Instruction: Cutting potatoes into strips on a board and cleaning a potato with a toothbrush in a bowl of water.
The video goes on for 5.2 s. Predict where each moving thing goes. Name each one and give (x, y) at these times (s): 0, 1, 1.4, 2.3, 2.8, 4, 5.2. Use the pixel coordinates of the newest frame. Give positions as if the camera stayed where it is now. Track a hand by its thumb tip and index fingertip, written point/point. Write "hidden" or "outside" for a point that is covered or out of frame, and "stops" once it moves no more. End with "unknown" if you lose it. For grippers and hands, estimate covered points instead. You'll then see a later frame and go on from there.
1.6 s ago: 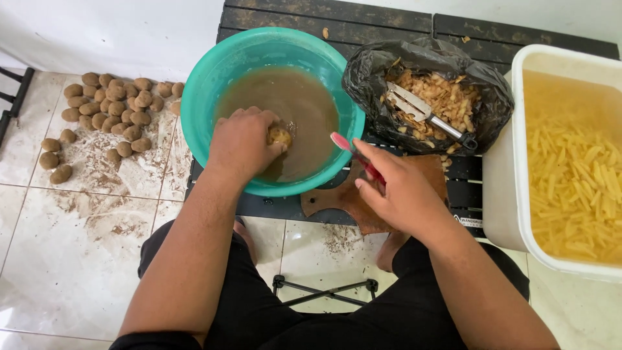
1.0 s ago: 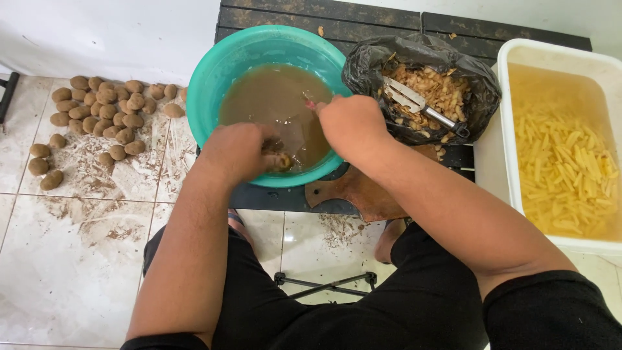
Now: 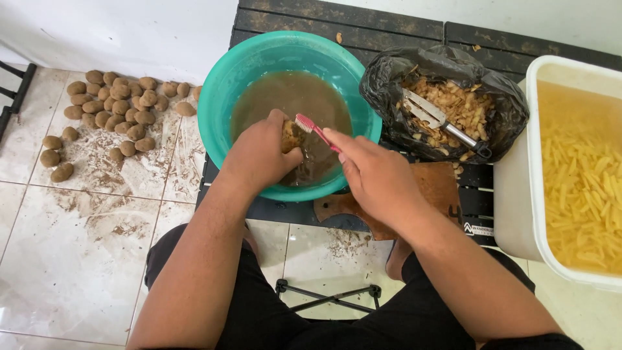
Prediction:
potato: (290, 137) (295, 130) (295, 130) (297, 116) (301, 116) (279, 122) (304, 126)
pink toothbrush: (329, 143) (323, 139) (323, 137) (331, 127) (340, 119) (342, 129) (333, 123)
left hand: (302, 154)/(283, 131) (317, 143)/(295, 120) (319, 143)/(298, 121) (303, 115)/(312, 115) (301, 110)/(315, 114) (286, 140)/(275, 105) (317, 142)/(305, 104)
right hand: (345, 159)/(325, 133) (346, 165)/(321, 138) (348, 162)/(323, 135) (354, 156)/(331, 127) (359, 147)/(340, 117) (348, 135)/(351, 143) (355, 149)/(334, 124)

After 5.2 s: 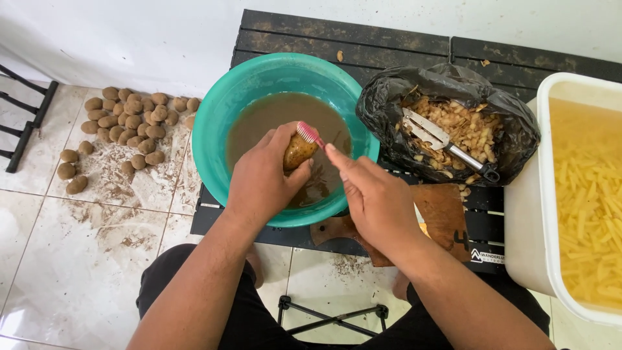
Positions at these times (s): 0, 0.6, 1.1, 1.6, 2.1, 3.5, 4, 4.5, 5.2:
potato: (298, 150) (299, 153) (297, 146) (292, 145) (292, 144) (264, 131) (289, 135) (291, 143) (295, 142)
pink toothbrush: (326, 149) (322, 155) (315, 162) (324, 152) (319, 153) (309, 168) (318, 146) (329, 146) (332, 148)
left hand: (312, 165)/(300, 127) (311, 169)/(300, 131) (311, 160)/(296, 128) (316, 157)/(297, 133) (316, 156)/(295, 134) (278, 140)/(263, 109) (307, 150)/(302, 124) (309, 156)/(302, 127) (313, 159)/(303, 124)
right hand: (349, 176)/(327, 149) (345, 181)/(323, 154) (337, 189)/(315, 164) (347, 178)/(324, 150) (341, 181)/(317, 152) (331, 159)/(321, 152) (341, 170)/(321, 146) (348, 170)/(330, 142) (350, 174)/(331, 149)

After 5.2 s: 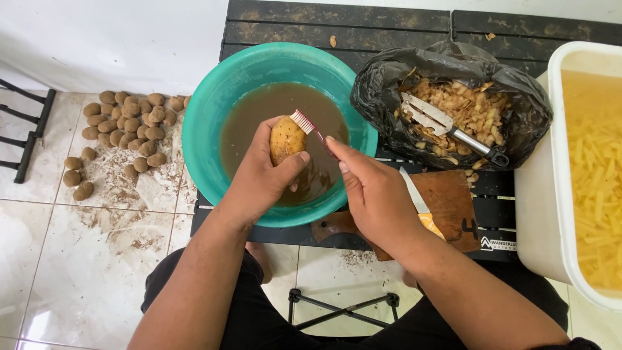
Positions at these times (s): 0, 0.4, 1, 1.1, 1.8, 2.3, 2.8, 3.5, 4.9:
pink toothbrush: (326, 144) (325, 145) (323, 144) (317, 151) (301, 169) (308, 162) (313, 153) (296, 167) (309, 157)
left hand: (307, 157)/(295, 120) (307, 156)/(295, 120) (306, 156)/(295, 120) (306, 156)/(294, 121) (304, 168)/(286, 128) (307, 171)/(287, 137) (308, 163)/(287, 131) (301, 163)/(282, 131) (312, 160)/(285, 132)
right hand: (346, 170)/(324, 145) (348, 169)/(328, 143) (347, 168)/(325, 142) (340, 175)/(319, 146) (324, 193)/(300, 169) (333, 184)/(307, 161) (337, 176)/(313, 150) (321, 194)/(294, 166) (329, 178)/(312, 159)

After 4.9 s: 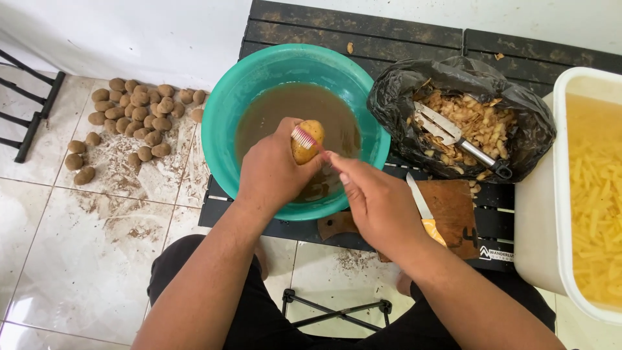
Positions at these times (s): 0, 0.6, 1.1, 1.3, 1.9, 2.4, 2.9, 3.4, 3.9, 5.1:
potato: (307, 141) (308, 142) (309, 143) (309, 143) (304, 141) (304, 139) (304, 135) (302, 134) (299, 135) (298, 130)
pink toothbrush: (326, 156) (350, 146) (347, 148) (348, 148) (334, 156) (327, 161) (318, 168) (324, 156) (325, 151) (319, 157)
left hand: (326, 159)/(301, 131) (324, 160)/(311, 129) (324, 160)/(312, 128) (325, 157)/(313, 122) (329, 152)/(308, 126) (327, 149)/(306, 127) (325, 146)/(306, 130) (326, 147)/(306, 133) (324, 154)/(309, 141) (323, 143)/(311, 142)
right hand: (344, 177)/(328, 158) (366, 161)/(352, 145) (362, 163)/(349, 147) (362, 162)/(349, 148) (346, 179)/(333, 163) (341, 182)/(327, 163) (336, 187)/(320, 171) (339, 179)/(327, 162) (341, 173)/(327, 155) (330, 179)/(319, 162)

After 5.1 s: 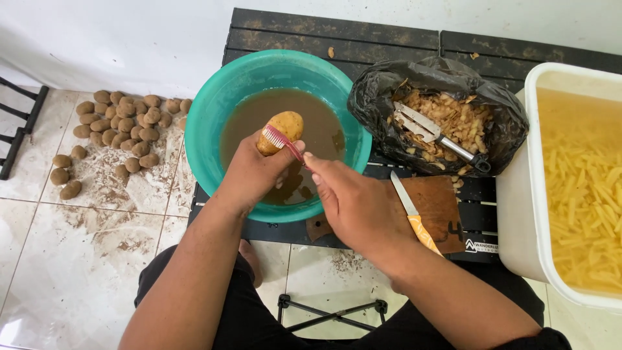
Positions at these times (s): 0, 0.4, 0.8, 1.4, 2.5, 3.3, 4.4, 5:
potato: (281, 132) (283, 135) (280, 133) (275, 131) (276, 131) (260, 121) (280, 136) (283, 140)
pink toothbrush: (301, 158) (318, 142) (320, 138) (310, 147) (315, 139) (310, 162) (302, 151) (312, 147)
left hand: (306, 144)/(295, 144) (310, 145)/(302, 148) (307, 144)/(299, 147) (305, 141)/(296, 144) (303, 142)/(295, 140) (281, 131)/(260, 86) (300, 150)/(285, 113) (303, 157)/(290, 113)
right hand: (314, 179)/(302, 163) (331, 162)/(318, 143) (334, 156)/(319, 139) (323, 168)/(309, 149) (329, 155)/(316, 137) (312, 164)/(314, 150) (323, 180)/(300, 151) (332, 173)/(309, 143)

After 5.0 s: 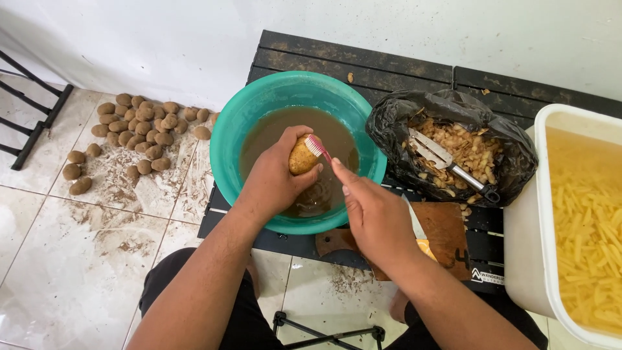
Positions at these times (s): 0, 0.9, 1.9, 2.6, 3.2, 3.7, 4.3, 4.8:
pink toothbrush: (332, 163) (333, 159) (344, 154) (342, 155) (329, 164) (325, 163) (319, 167) (311, 169)
left hand: (322, 172)/(312, 130) (325, 171)/(317, 123) (322, 171)/(316, 124) (321, 173)/(318, 127) (324, 173)/(315, 129) (323, 169)/(312, 130) (323, 166)/(304, 134) (325, 160)/(301, 136)
right hand: (349, 190)/(330, 160) (353, 189)/(336, 160) (361, 181)/(347, 153) (358, 184)/(343, 155) (347, 190)/(327, 161) (346, 193)/(324, 163) (338, 200)/(320, 170) (334, 201)/(313, 171)

